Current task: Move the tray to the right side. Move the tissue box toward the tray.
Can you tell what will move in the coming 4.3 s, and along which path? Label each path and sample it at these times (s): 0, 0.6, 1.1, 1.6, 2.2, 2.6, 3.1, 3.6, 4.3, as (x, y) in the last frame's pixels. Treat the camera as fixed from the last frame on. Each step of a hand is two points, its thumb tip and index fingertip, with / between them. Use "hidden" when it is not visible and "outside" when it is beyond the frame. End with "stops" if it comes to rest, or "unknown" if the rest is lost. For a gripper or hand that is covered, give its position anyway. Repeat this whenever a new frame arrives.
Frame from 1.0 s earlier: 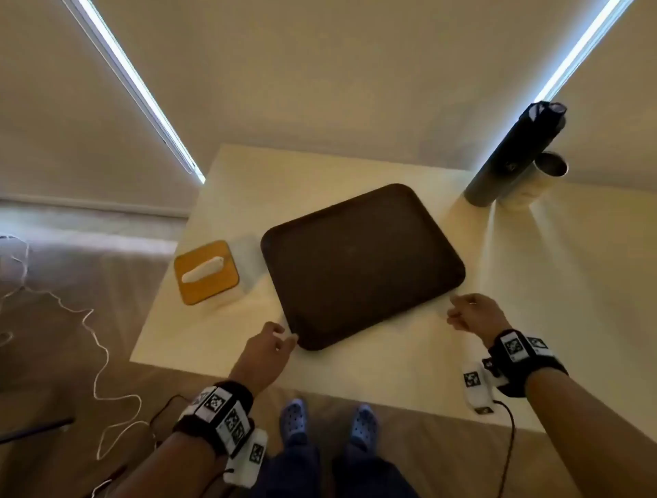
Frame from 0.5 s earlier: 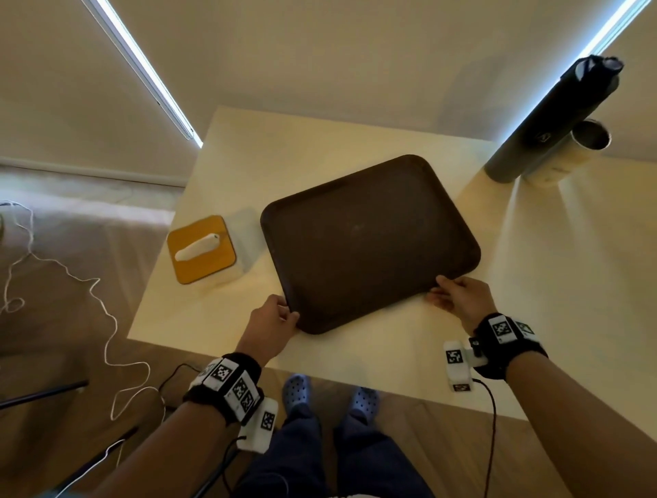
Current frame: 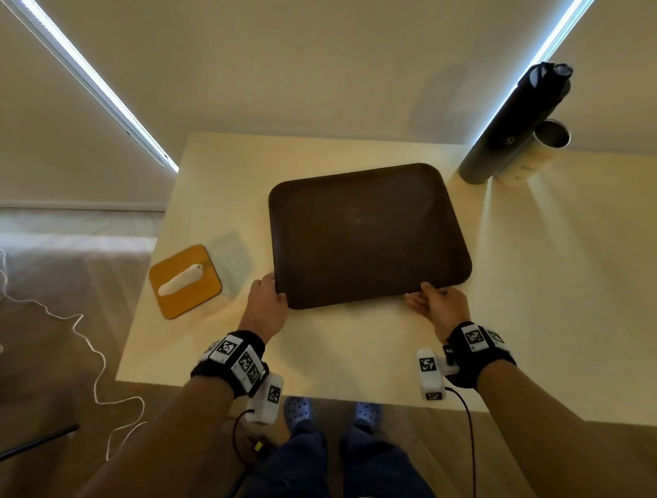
dark brown tray: (368, 236) (360, 209) (356, 205) (360, 201) stops
tissue box with orange lid: (186, 281) (186, 281) (186, 281) (186, 281) (183, 281) (182, 268) (207, 189) (216, 169) (212, 166)
left hand: (278, 296)/(281, 276) (263, 247)/(269, 230) (261, 244)/(262, 226) (270, 271)/(265, 250) (169, 305)/(155, 294) (165, 292)/(156, 279) (193, 207)/(188, 196) (207, 185)/(198, 179) (203, 188)/(181, 180)
right hand: (423, 284)/(415, 290) (401, 265)/(393, 269) (397, 260)/(390, 265) (316, 268)/(320, 269) (208, 282)/(213, 273) (213, 271)/(208, 264) (235, 195)/(231, 195) (244, 173)/(240, 176) (241, 171)/(252, 147)

